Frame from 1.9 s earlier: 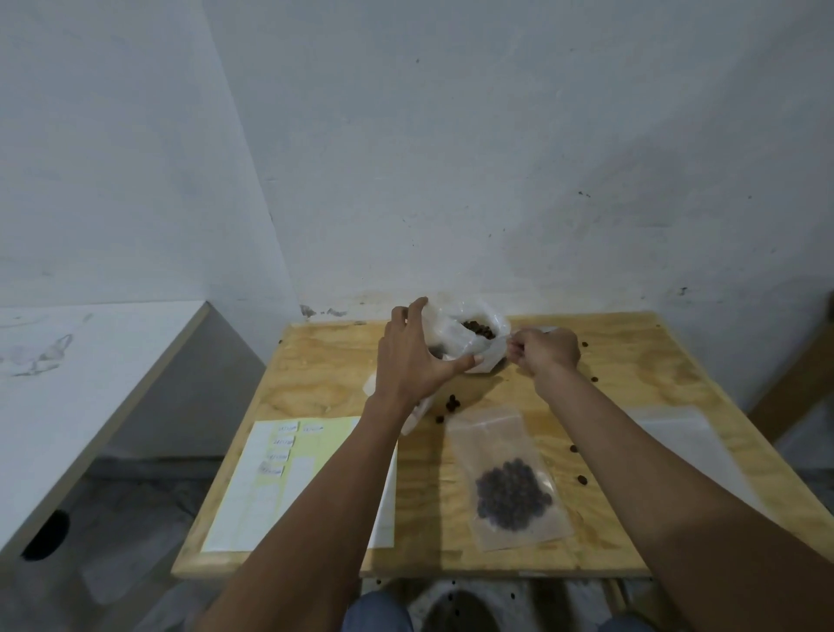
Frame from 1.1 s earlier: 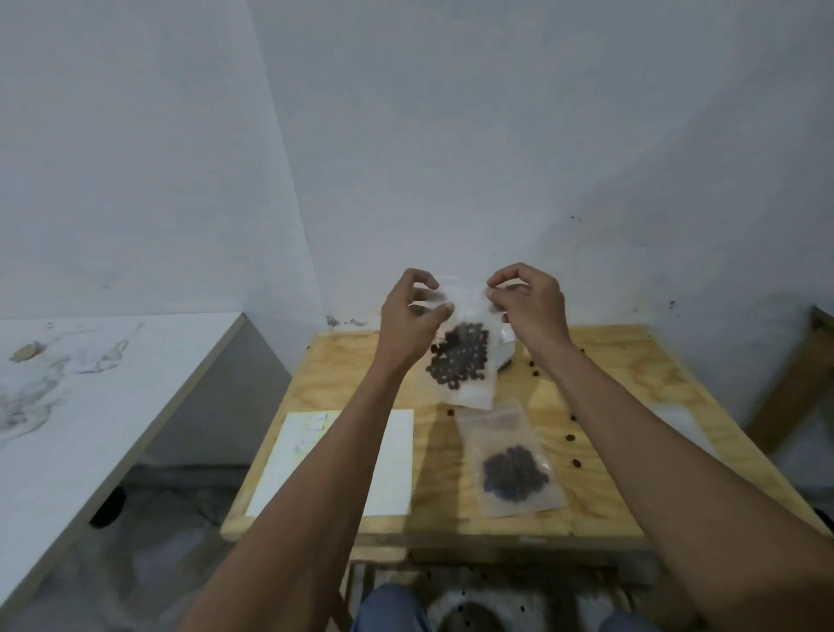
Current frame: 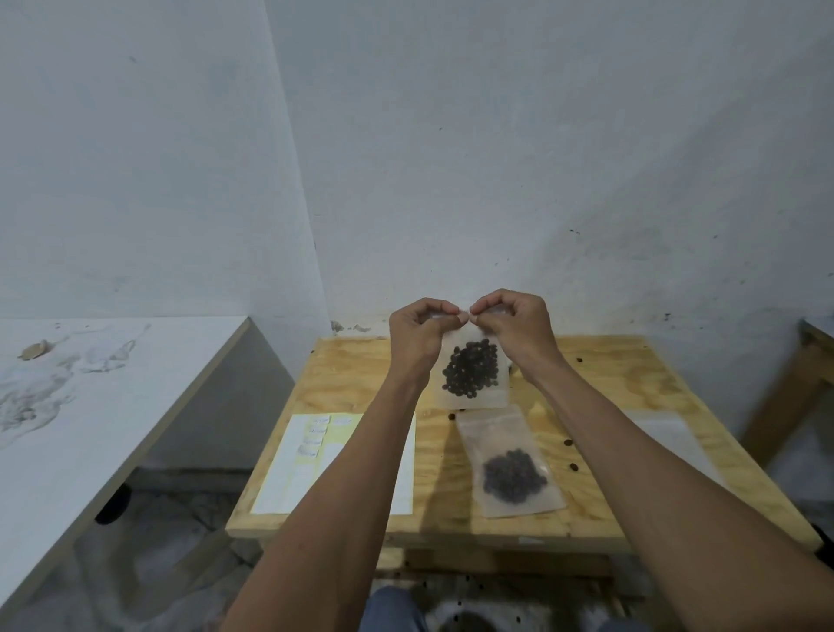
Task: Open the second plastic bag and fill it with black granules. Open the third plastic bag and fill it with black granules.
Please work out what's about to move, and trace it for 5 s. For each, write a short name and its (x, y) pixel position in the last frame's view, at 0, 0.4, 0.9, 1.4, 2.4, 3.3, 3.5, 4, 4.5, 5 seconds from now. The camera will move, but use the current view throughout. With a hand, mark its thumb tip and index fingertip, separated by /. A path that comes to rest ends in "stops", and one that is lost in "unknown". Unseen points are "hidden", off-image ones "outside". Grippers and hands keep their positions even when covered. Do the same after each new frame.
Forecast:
translucent plastic zip bag: (470, 362) (474, 362) (500, 373) (508, 456) stops
translucent plastic zip bag: (678, 446) (678, 446) (678, 446) (678, 446) (694, 472) (551, 382) (504, 375) (498, 364) stops
left hand: (465, 322)/(458, 316) (448, 337)/(458, 330) (460, 335)/(475, 330) (465, 424)/(468, 408) (628, 430)/(623, 416) (520, 331)/(524, 310) (505, 317)/(492, 309) (487, 319)/(474, 316) (483, 335)/(489, 325) (476, 336)/(486, 316)
right hand: (471, 315)/(472, 313) (497, 332)/(487, 321) (512, 328)/(514, 319) (511, 407)/(507, 401) (691, 434)/(695, 420) (573, 330)/(571, 326) (531, 333)/(529, 319) (496, 327)/(511, 325) (500, 339)/(490, 330) (500, 333)/(487, 320)

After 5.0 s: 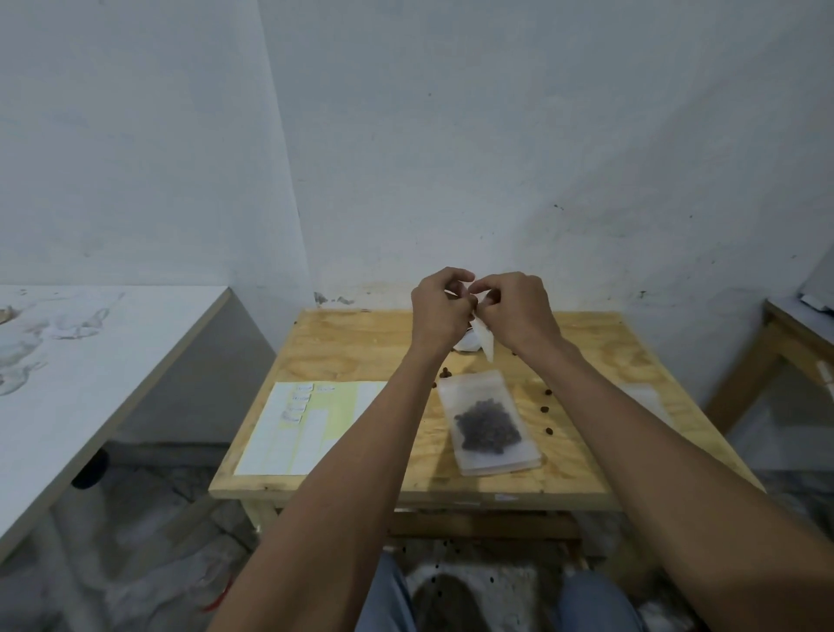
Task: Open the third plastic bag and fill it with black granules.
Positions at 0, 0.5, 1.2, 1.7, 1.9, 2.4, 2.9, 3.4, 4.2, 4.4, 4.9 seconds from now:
translucent plastic zip bag: (481, 326) (476, 301) (434, 325) (436, 351) (440, 348) (435, 350) (437, 351) (430, 349) (445, 345) (453, 341) (445, 346)
metal spoon: hidden hidden hidden (486, 322) (486, 315) (493, 304) (491, 318) (501, 304) (504, 314) stops
left hand: (460, 305)/(470, 285) (481, 292)/(479, 266) (475, 318)/(432, 269) (478, 339)/(441, 311) (482, 335)/(447, 311) (476, 341)/(441, 308) (479, 345)/(443, 311) (476, 337)/(434, 308) (485, 323)/(445, 294) (496, 314)/(451, 290) (488, 333)/(447, 301)
right hand: (484, 302)/(471, 289) (509, 280)/(492, 262) (500, 291)/(498, 294) (494, 313)/(494, 322) (486, 305)/(486, 312) (506, 303)/(502, 302) (486, 318)/(485, 323) (510, 304)/(508, 307) (506, 313)/(504, 314) (499, 323)/(498, 324) (517, 313)/(514, 316)

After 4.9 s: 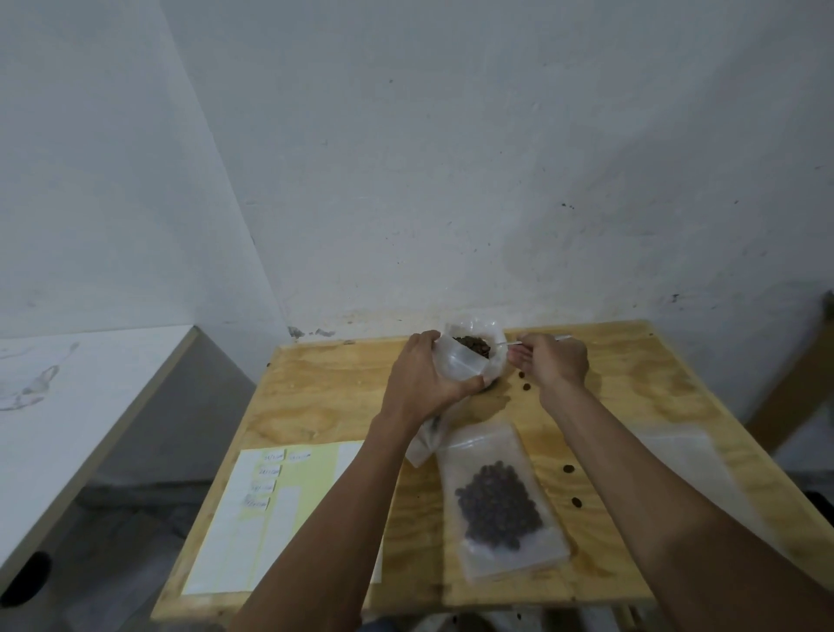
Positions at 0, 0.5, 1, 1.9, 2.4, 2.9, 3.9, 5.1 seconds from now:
translucent plastic zip bag: (437, 401) (427, 409) (434, 401) (444, 384) (425, 402) (419, 396) (432, 356) (462, 421)
metal spoon: (512, 343) (485, 352) (504, 339) (507, 353) (508, 328) (510, 329) hidden hidden
left hand: (490, 377)/(438, 333) (491, 380)/(431, 339) (485, 371)/(437, 338) (484, 342)/(445, 321) (479, 377)/(426, 331) (479, 369)/(421, 324) (410, 283)/(384, 260) (452, 347)/(432, 346)
right hand: (525, 342)/(521, 346) (494, 341)/(494, 347) (520, 336)/(518, 336) (508, 351)/(506, 354) (528, 328)/(525, 326) (531, 322)/(525, 324) (462, 289)/(482, 277) (468, 343)/(473, 337)

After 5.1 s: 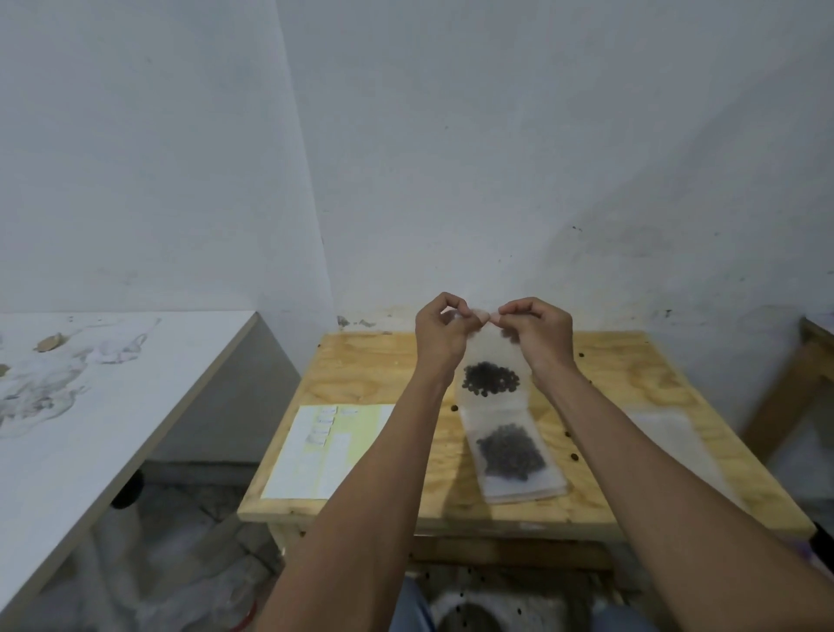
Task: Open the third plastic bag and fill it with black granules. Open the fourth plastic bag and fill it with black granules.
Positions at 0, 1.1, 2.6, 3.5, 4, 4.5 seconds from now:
translucent plastic zip bag: (491, 364) (507, 442) stops
translucent plastic zip bag: (680, 453) (680, 453) (673, 437) (543, 349) (535, 328) (519, 346)
left hand: (482, 322)/(468, 318) (463, 406)/(458, 386) (626, 391)/(604, 372) (538, 298)/(519, 300) (511, 308)/(507, 299) (507, 316)/(508, 308)
right hand: (495, 319)/(499, 314) (501, 392)/(505, 377) (702, 399)/(718, 383) (563, 316)/(557, 294) (533, 308)/(536, 293) (519, 322)/(507, 315)

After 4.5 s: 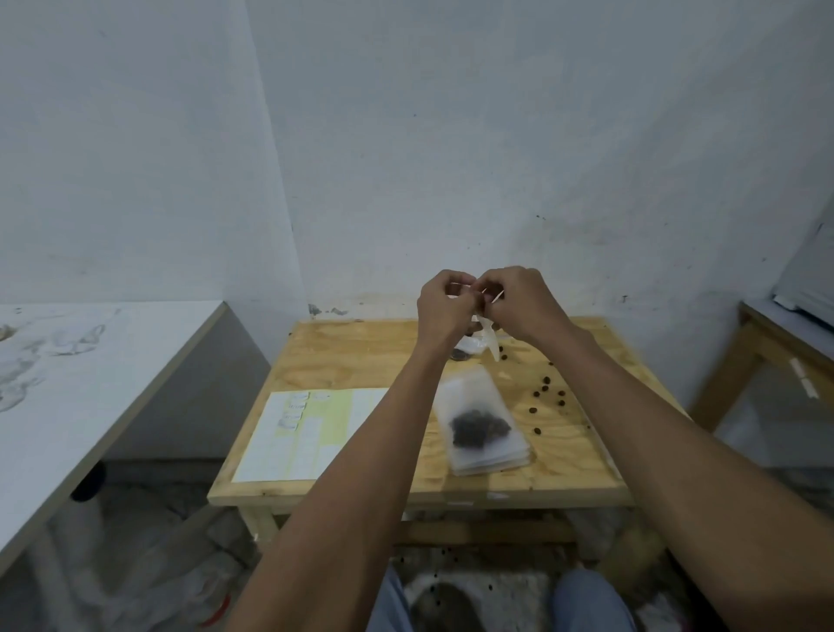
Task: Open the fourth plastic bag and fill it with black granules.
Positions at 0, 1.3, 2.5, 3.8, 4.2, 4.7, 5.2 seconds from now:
translucent plastic zip bag: (485, 326) (460, 279) (439, 352) (448, 328) (437, 339) (428, 344) (434, 347)
metal spoon: (502, 337) (502, 337) (479, 319) (497, 331) (498, 330) (496, 311) (492, 324)
left hand: (474, 298)/(475, 291) (492, 295)/(450, 233) (477, 337)/(441, 314) (478, 307)/(449, 303) (473, 341)/(440, 306) stops
right hand: (485, 304)/(473, 297) (492, 271)/(471, 252) (479, 318)/(471, 322) (493, 331)/(491, 331) (510, 330)/(505, 327) (508, 308)/(505, 309) (504, 319)/(500, 321)

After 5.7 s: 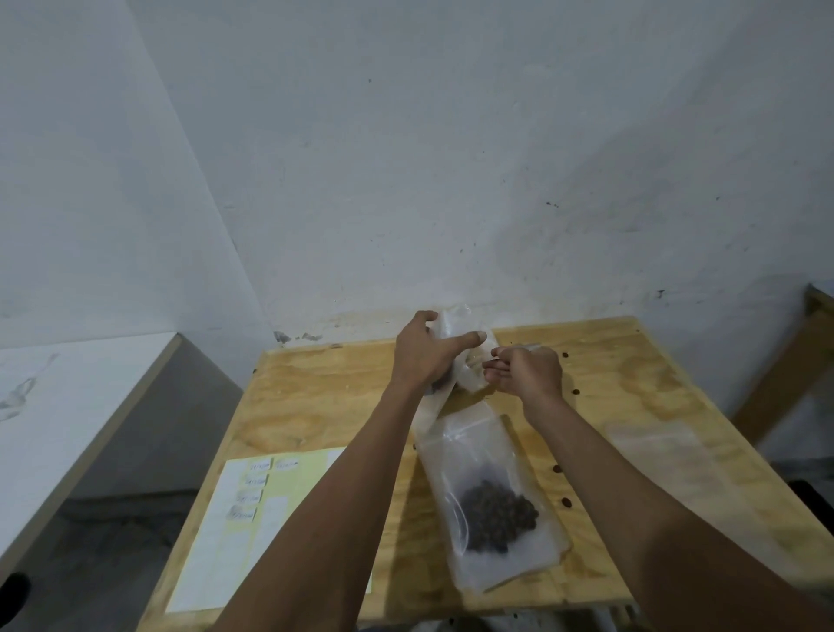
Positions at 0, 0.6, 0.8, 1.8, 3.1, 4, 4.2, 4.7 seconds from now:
translucent plastic zip bag: (440, 373) (422, 385) (420, 384) (440, 372) (404, 379) (446, 354) (459, 367) (464, 379)
metal spoon: (502, 357) (517, 330) (506, 324) (501, 360) (492, 351) hidden hidden hidden
left hand: (480, 332)/(440, 314) (477, 373)/(428, 323) (475, 372)/(430, 324) (482, 327)/(443, 311) (453, 356)/(395, 309) (408, 301)/(403, 279) (430, 310)/(428, 305) (447, 309)/(434, 306)
right hand: (502, 356)/(495, 356) (537, 331)/(531, 330) (523, 321)/(517, 324) (507, 359)/(499, 357) (509, 348)/(504, 352) (469, 303)/(463, 286) (456, 306)/(456, 294) (458, 306)/(460, 303)

